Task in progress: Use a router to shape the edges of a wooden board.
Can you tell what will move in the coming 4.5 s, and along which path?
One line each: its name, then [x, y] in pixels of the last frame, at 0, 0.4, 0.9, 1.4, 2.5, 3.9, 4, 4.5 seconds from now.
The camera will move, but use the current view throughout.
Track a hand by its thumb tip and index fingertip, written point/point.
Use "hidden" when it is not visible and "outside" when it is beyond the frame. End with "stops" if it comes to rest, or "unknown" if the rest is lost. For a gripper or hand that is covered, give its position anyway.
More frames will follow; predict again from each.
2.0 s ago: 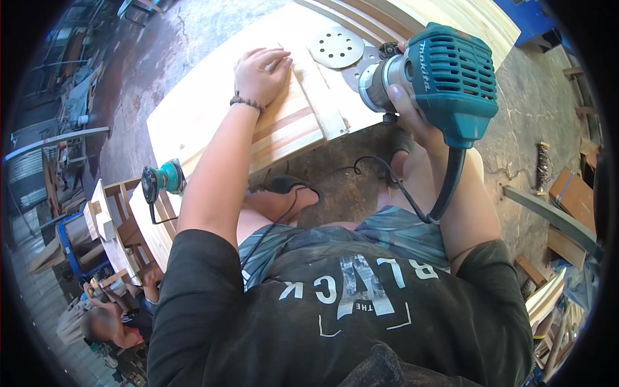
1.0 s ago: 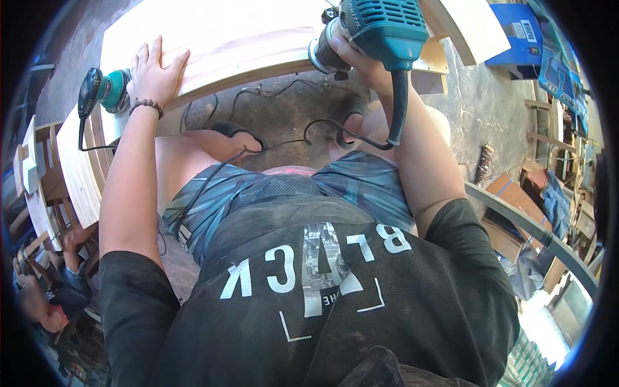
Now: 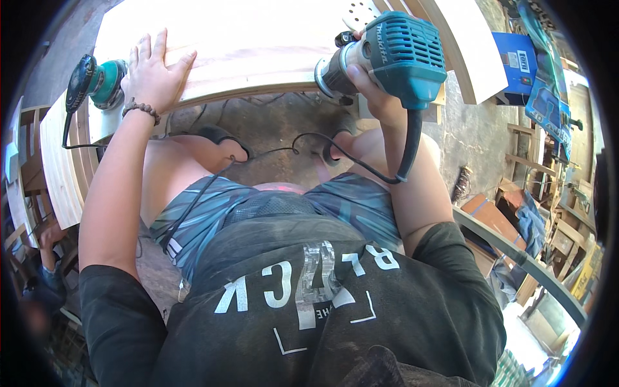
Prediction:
teal Makita trim router: [385, 58] [383, 54] [384, 50] [383, 39] [377, 16] outside outside outside
right hand: [343, 69]/[357, 40] [344, 66]/[354, 29] [341, 57]/[352, 26] [342, 47]/[352, 20] [338, 16]/[344, 3] outside outside outside

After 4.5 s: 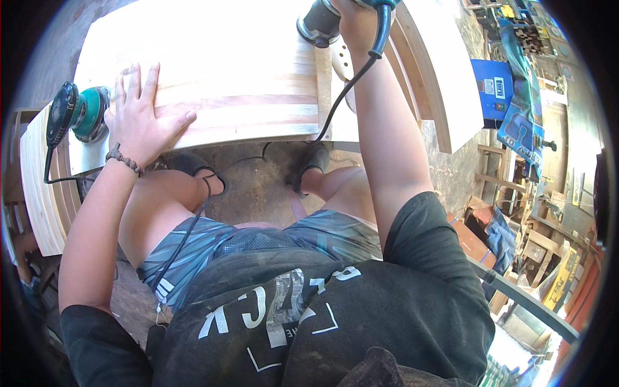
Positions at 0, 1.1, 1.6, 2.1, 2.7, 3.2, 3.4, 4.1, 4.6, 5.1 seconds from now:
teal Makita trim router: [339, 7] [296, 2] outside [439, 165] [417, 149] [373, 127] [380, 113] [342, 107] [365, 118] [290, 199]
left hand: [183, 111]/[156, 61] [181, 115]/[152, 67] [169, 103]/[146, 64] [312, 59]/[296, 29] [181, 64]/[166, 30] [162, 74]/[139, 45] [162, 71]/[140, 44] [161, 73]/[140, 44] [161, 72]/[140, 44] [152, 79]/[150, 59]
right hand: outside outside [234, 14]/outside [413, 150]/[437, 135] [388, 141]/[407, 121] [336, 127]/[345, 111] [351, 103]/[362, 92] [332, 81]/[348, 68] [330, 109]/[353, 87] [260, 212]/[290, 161]

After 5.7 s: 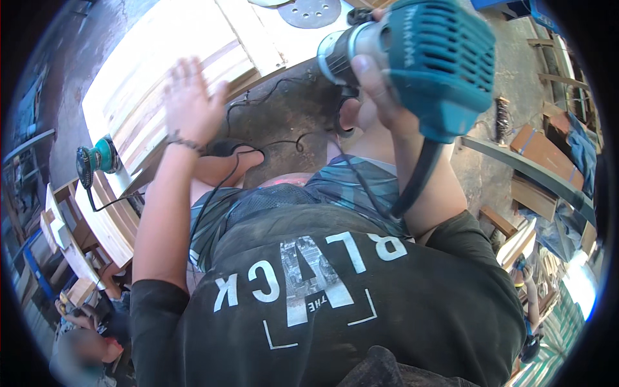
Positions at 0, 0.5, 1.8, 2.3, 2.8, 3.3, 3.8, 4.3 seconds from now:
teal Makita trim router: [416, 63] [438, 74] [387, 32] [370, 23] [371, 29] [374, 42] [380, 38] [378, 39]
striped laminated wooden board: [174, 82] [174, 82] [174, 82] [177, 80] [170, 86] [178, 76] [166, 86] [113, 95]
left hand: [223, 83]/[192, 58] [255, 89]/[257, 62] [213, 8]/[207, 2] [211, 8]/[193, 7] [209, 142]/[174, 106] [152, 159]/[139, 140] [158, 178]/[141, 160] [100, 200]/[89, 192]
right hand: [350, 72]/[359, 32] [373, 66]/[388, 35] [343, 51]/outside [330, 38]/outside [334, 39]/outside [335, 46]/[348, 7] [340, 42]/[354, 12] [334, 46]/[353, 22]

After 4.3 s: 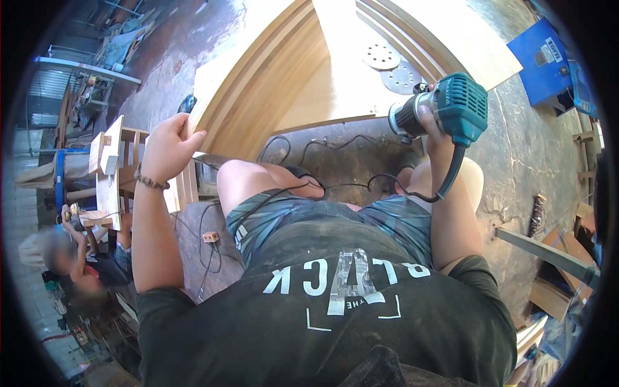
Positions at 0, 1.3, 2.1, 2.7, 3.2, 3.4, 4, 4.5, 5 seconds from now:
teal Makita trim router: [443, 109] [427, 108] [382, 113] [385, 115] [380, 114] [380, 111] [368, 96] [364, 85] [359, 76]
striped laminated wooden board: [256, 73] [295, 83] [310, 91] [322, 98] stops
left hand: [203, 134]/[194, 125] [251, 97]/[242, 95] unknown
right hand: [415, 108]/[431, 95] [393, 116]/[407, 91] [359, 132]/[356, 101] [349, 131]/[351, 109] [343, 130]/[346, 110] [343, 135]/[344, 113] [340, 116]/[343, 98] [341, 103]/[336, 81] [340, 88]/[333, 76]

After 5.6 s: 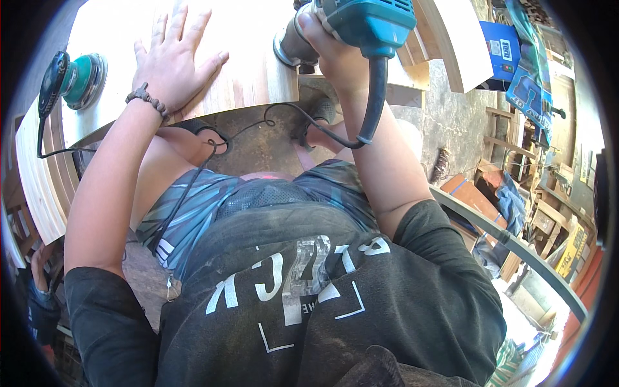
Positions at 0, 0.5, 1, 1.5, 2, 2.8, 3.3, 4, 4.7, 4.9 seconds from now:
teal Makita trim router: [348, 21] [343, 0] outside outside outside outside outside outside outside outside
right hand: [303, 22]/[305, 5] [291, 9]/outside outside outside outside outside outside unknown

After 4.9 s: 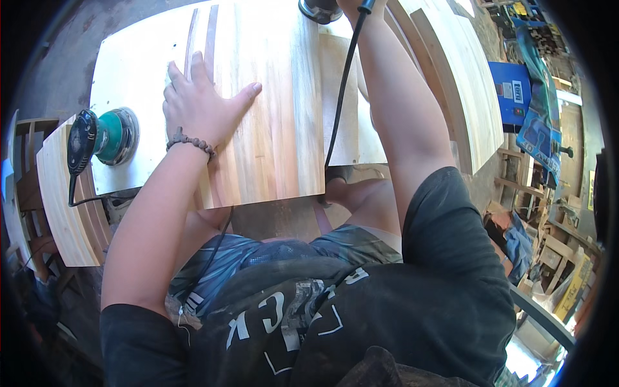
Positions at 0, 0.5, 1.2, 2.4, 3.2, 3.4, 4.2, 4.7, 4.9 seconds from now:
teal Makita trim router: [324, 6] [323, 26] [359, 76] [433, 207] [440, 202] [443, 203] [425, 194] [429, 190] [428, 184]
striped laminated wooden board: [256, 95] [256, 95] [256, 95] [256, 95] [256, 95] [256, 102] [205, 95] [167, 86] [198, 76]
left hand: [250, 88]/[192, 53] [250, 86]/[194, 53] [247, 76]/[193, 49] [278, 182]/[280, 134] [295, 180]/[300, 177] [296, 149]/[303, 139] [276, 14]/outside [158, 29]/[134, 23] [176, 35]/[149, 29]
right hand: outside outside [329, 64]/[345, 60] [397, 204]/[421, 187] [419, 198]/[432, 186] [420, 200]/[439, 187] [395, 187]/[441, 167] [396, 185]/[433, 164] [396, 182]/[423, 161]

